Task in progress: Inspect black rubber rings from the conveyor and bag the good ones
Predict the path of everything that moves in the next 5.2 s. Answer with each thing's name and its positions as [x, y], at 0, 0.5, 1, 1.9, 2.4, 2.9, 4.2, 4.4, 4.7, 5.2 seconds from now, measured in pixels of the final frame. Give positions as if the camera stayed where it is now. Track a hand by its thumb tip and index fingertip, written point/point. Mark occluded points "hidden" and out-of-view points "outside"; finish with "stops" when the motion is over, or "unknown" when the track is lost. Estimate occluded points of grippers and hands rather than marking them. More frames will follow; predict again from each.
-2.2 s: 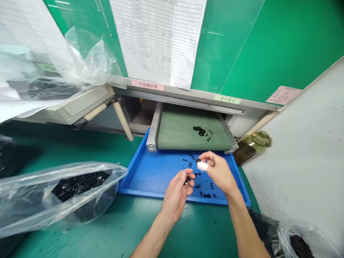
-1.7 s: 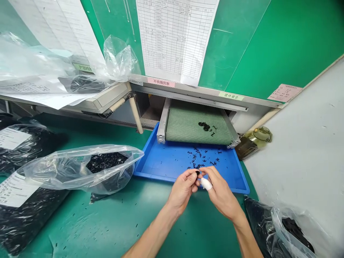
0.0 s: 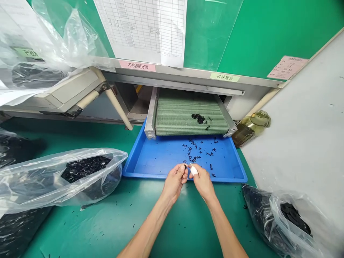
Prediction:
thin metal trimming tool with white grip: [217, 205] [212, 208] [202, 195] stops
black rubber ring: [185, 166] [171, 177] [153, 189] hidden hidden hidden hidden hidden hidden hidden
black rubber ring: hidden hidden hidden [198, 158] [192, 172] [186, 178] [183, 166] [182, 164] [185, 162] [178, 167]
left hand: [185, 165]/[187, 167] [178, 181]/[178, 178] [155, 182]/[158, 186] [86, 175]/[89, 164] [178, 170]/[182, 172] [188, 171]/[189, 175] [184, 158]/[184, 156] [183, 155]/[185, 155] [186, 152]/[189, 152] [183, 158]/[183, 155]
right hand: [194, 172]/[186, 168] [199, 204]/[186, 200] [206, 148]/[198, 142] [201, 160]/[198, 152] [193, 173]/[188, 169] [209, 128]/[204, 125] [203, 120]/[200, 118] [205, 127]/[201, 122] [192, 151]/[188, 153] [199, 127]/[194, 120]

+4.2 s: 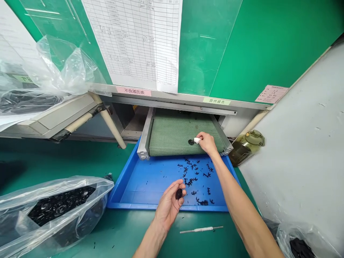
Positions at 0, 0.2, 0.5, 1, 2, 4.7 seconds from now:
black rubber ring: [191, 142] [191, 142] [191, 142] [192, 144] outside hidden
left hand: [180, 184]/[181, 181] [179, 181]/[181, 180] [182, 178]/[186, 176] [179, 184]/[179, 180] [227, 242]/[216, 225] [196, 141]/[194, 138]
right hand: [200, 140]/[197, 138] [202, 147]/[198, 142] [189, 176]/[185, 178] [197, 148]/[190, 140] [227, 237]/[217, 218] [210, 209]/[200, 200]

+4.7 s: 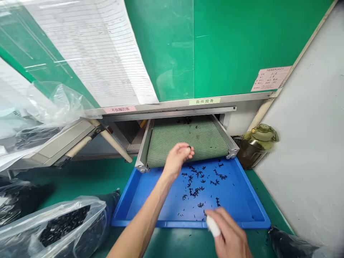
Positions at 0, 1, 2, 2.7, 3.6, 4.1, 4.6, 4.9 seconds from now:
black rubber ring: [190, 148] [181, 244] [164, 207] [162, 199] hidden hidden hidden hidden
black rubber ring: hidden hidden hidden [195, 127] [161, 200] [158, 234] [170, 256] outside
left hand: [189, 148]/[188, 145] [181, 253]/[184, 235] [161, 209]/[165, 204] [161, 199]/[163, 196] [158, 200]/[170, 193] [154, 240]/[164, 223] outside/[177, 241] outside/[179, 248]
right hand: [213, 228]/[201, 217] outside/[182, 244] [204, 157]/[197, 151] [194, 131]/[193, 130] [170, 205]/[160, 200] [186, 249]/[175, 244] outside outside

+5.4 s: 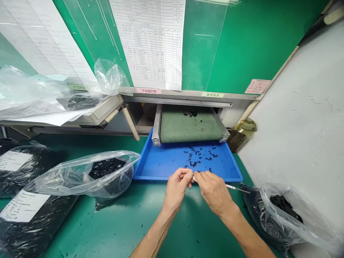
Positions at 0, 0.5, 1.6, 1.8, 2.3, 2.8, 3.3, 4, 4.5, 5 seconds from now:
thin metal trimming tool with white grip: [228, 186] hidden hidden hidden [236, 208] [240, 215] [236, 206] hidden hidden hidden
black rubber ring: hidden hidden [183, 169] [185, 176] [194, 189] [195, 191] [195, 191] [177, 178] [172, 175] hidden
left hand: [191, 172]/[194, 173] [181, 160]/[182, 161] [183, 164]/[187, 164] [185, 173]/[186, 173] [194, 186]/[194, 187] [195, 188]/[194, 188] [196, 189]/[195, 189] [178, 175]/[179, 173] [174, 170]/[175, 171] unknown
right hand: [200, 177]/[197, 182] [197, 152]/[192, 151] [193, 169]/[184, 167] [201, 181]/[191, 173] [207, 194]/[200, 198] [210, 199]/[201, 200] [208, 197]/[201, 197] [203, 142]/[198, 140] [197, 118]/[193, 116] [198, 118]/[193, 115]

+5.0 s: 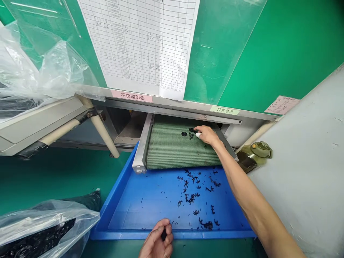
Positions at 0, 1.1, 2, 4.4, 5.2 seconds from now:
black rubber ring: [196, 131] outside outside hidden hidden
black rubber ring: hidden hidden hidden [195, 210] [183, 247]
right hand: [199, 136]/[194, 131] outside/[205, 247] outside [198, 213]/[194, 209] [207, 142]/[197, 141]

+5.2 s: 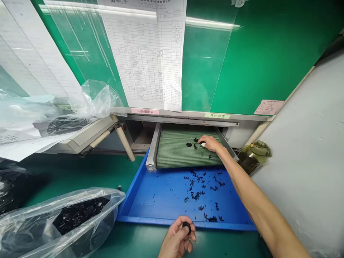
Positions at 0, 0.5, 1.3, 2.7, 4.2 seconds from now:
black rubber ring: [186, 227] [183, 214] [177, 232] [179, 252] outside
black rubber ring: [200, 142] [185, 202] hidden hidden hidden
black rubber ring: [196, 140] [196, 140] [196, 140] [183, 238] hidden
black rubber ring: [189, 145] [189, 145] [189, 145] [189, 145] outside
left hand: [191, 223]/[190, 223] [182, 204]/[186, 206] [181, 218]/[181, 224] [182, 227]/[188, 229] outside/[192, 255]
right hand: [207, 144]/[199, 143] [193, 196]/[184, 193] [201, 183]/[195, 183] [187, 235]/[186, 235] [191, 255]/[190, 255]

